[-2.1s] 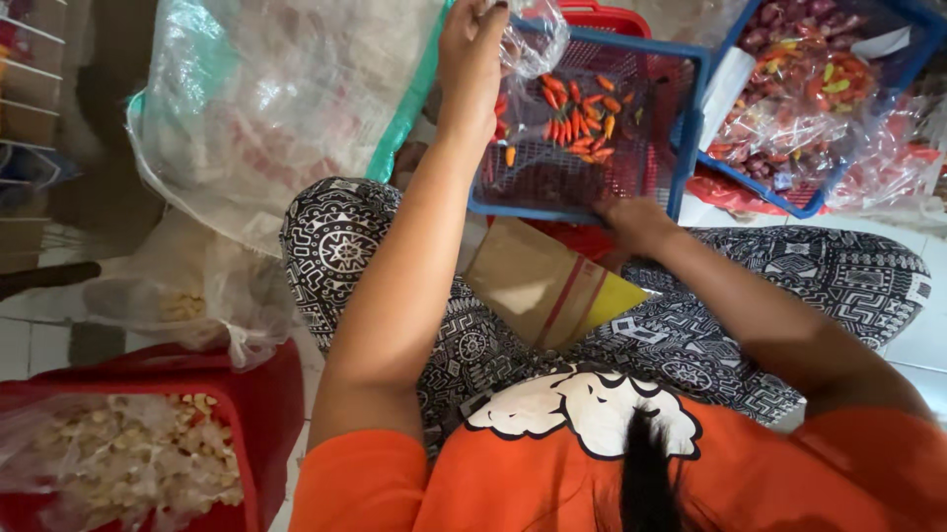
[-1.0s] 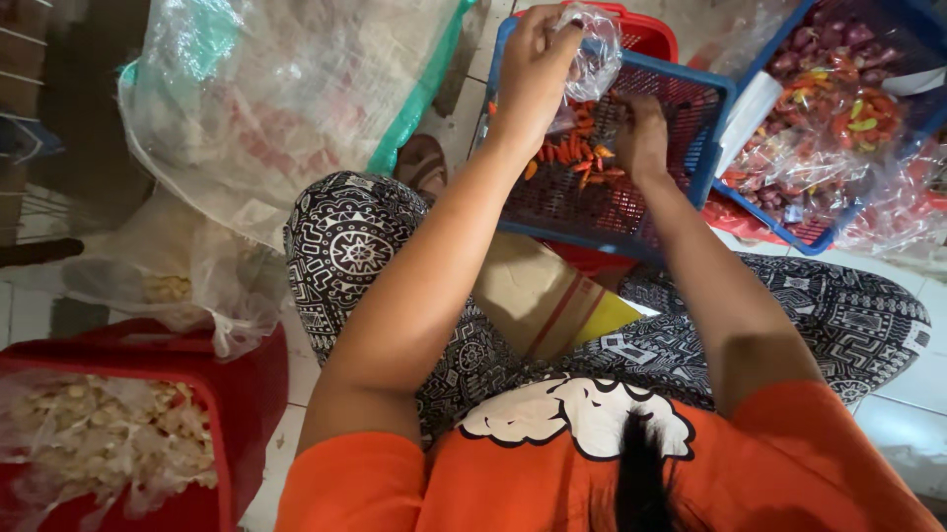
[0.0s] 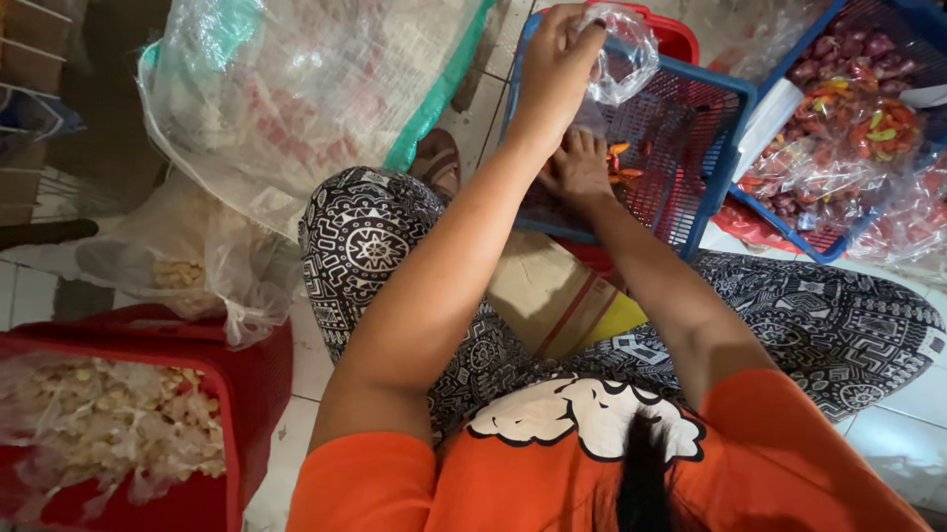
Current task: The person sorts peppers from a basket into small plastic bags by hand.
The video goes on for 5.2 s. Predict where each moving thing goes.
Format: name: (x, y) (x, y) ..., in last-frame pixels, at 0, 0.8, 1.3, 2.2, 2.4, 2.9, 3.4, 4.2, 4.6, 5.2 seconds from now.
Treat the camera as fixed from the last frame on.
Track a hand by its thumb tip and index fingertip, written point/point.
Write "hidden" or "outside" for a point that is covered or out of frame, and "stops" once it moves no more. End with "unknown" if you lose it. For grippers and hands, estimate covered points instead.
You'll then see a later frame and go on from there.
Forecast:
small clear plastic bag: (617, 59) (600, 74) (623, 113) (627, 150) (631, 137) (608, 88) (603, 82) (603, 80) (605, 70) (619, 62)
handful of red chili peppers: (595, 157) (703, 168) (884, 272) (801, 191) (901, 200) hidden hidden hidden hidden hidden
handful of red chili peppers: hidden (598, 172) (598, 172) (598, 172) (598, 172) (598, 172) (598, 172) (584, 172) (590, 169) (575, 185)
left hand: (600, 29)/(601, 15) (593, 49)/(590, 39) (624, 81)/(628, 75) (642, 112)/(654, 96) (626, 101)/(638, 90) (591, 52)/(604, 42) (586, 41)/(599, 31) (581, 34)/(594, 20) (581, 33)/(593, 16) (597, 22)/(610, 20)
right hand: (540, 175)/(550, 137) (654, 136)/(644, 126) (702, 148)/(686, 135) (690, 97)/(671, 102) (726, 87)/(688, 91) (627, 178)/(636, 165) (632, 189)/(635, 178) (604, 173)/(603, 143) (564, 206)/(570, 155) (566, 188)/(563, 173)

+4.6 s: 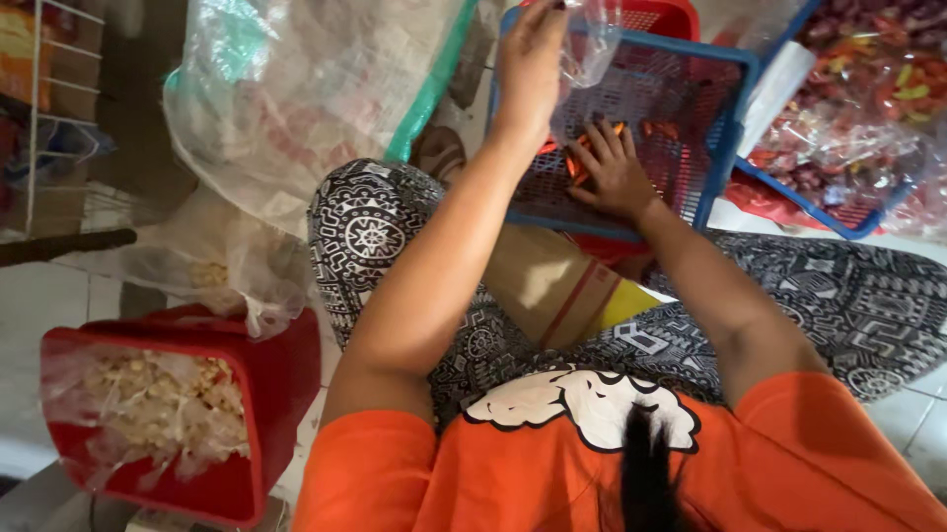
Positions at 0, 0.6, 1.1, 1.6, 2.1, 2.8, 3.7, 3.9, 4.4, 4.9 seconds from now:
small clear plastic bag: (587, 52) (601, 42) (599, 43) (608, 39) (607, 71) (605, 58) (601, 58) (599, 56) (613, 49) (613, 48)
handful of red chili peppers: (592, 152) (579, 170) (618, 132) (672, 79) (627, 58) hidden hidden hidden hidden hidden
few small chili peppers: hidden hidden hidden (599, 158) (599, 158) (599, 158) (611, 138) (611, 139) (623, 132) (591, 127)
left hand: (559, 18)/(570, 1) (574, 6)/(589, 3) (571, 3)/outside (589, 3)/outside (605, 18)/(616, 2) (584, 15)/(592, 10) (577, 25)/(588, 10) (577, 25)/(587, 9) (586, 15)/(597, 6) (590, 10)/(599, 4)
right hand: (570, 191)/(571, 140) (571, 174)/(567, 159) (534, 158)/(541, 131) (682, 69)/(674, 58) (657, 15)/(623, 1) (620, 193)/(610, 163) (591, 179)/(598, 164) (593, 179)/(600, 168) (612, 139)/(623, 130) (583, 133)/(587, 132)

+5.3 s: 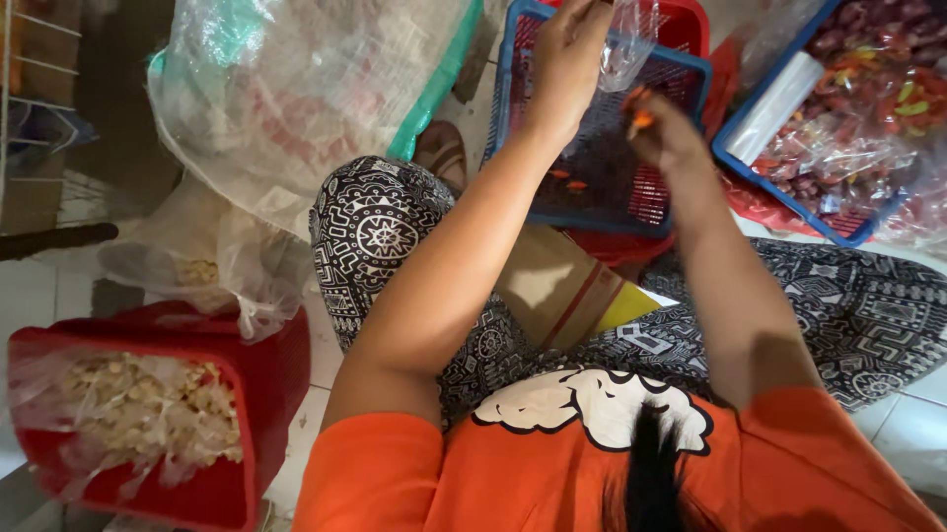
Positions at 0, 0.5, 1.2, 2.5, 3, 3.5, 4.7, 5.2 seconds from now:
small clear plastic bag: (626, 47) (615, 93) (634, 56) (624, 55) (639, 65) (542, 25) (499, 42) (519, 22)
shallow blue plastic basket: (596, 124) (596, 124) (596, 124) (596, 124) (596, 124) (588, 132) (859, 156) (778, 140)
few small chili peppers: (639, 112) (659, 32) hidden hidden hidden hidden hidden hidden
left hand: (606, 4)/(617, 1) (612, 10)/(628, 4) (608, 11)/(622, 23) (607, 7)/(623, 0) (622, 10)/(636, 4) outside outside outside
right hand: (636, 99)/(636, 94) (634, 34)/outside (656, 103)/(661, 92) (678, 90)/(689, 80) (672, 149)/(675, 128) (610, 230)/(611, 213) (727, 168)/(757, 126) (548, 170)/(546, 153)

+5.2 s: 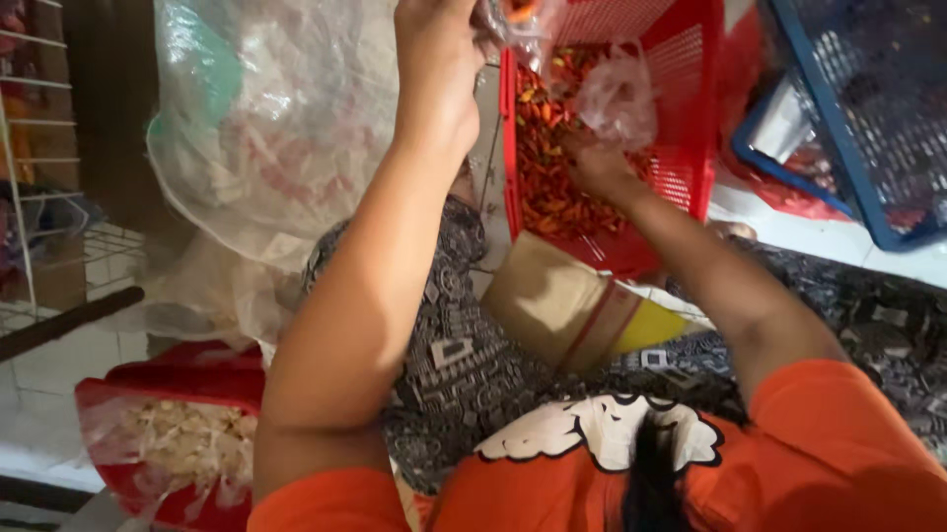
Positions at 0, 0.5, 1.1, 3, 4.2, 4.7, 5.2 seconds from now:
small clear plastic bag: (522, 27) (495, 23) (509, 43) (515, 54) (624, 148) (622, 169) (608, 159)
handful of red and yellow chili peppers: hidden hidden hidden hidden (673, 170) (681, 132) (660, 139)
left hand: outside/(480, 2) outside/(469, 13) outside/(483, 0) outside/(492, 15) (655, 103)/(670, 92) (655, 111)/(670, 93) (632, 94)/(653, 81)
right hand: (571, 161)/(567, 142) (542, 141)/(543, 125) (530, 222)/(523, 194) (555, 204)/(550, 192) (661, 140)/(645, 126) (691, 112)/(670, 116) (692, 110)/(670, 105)

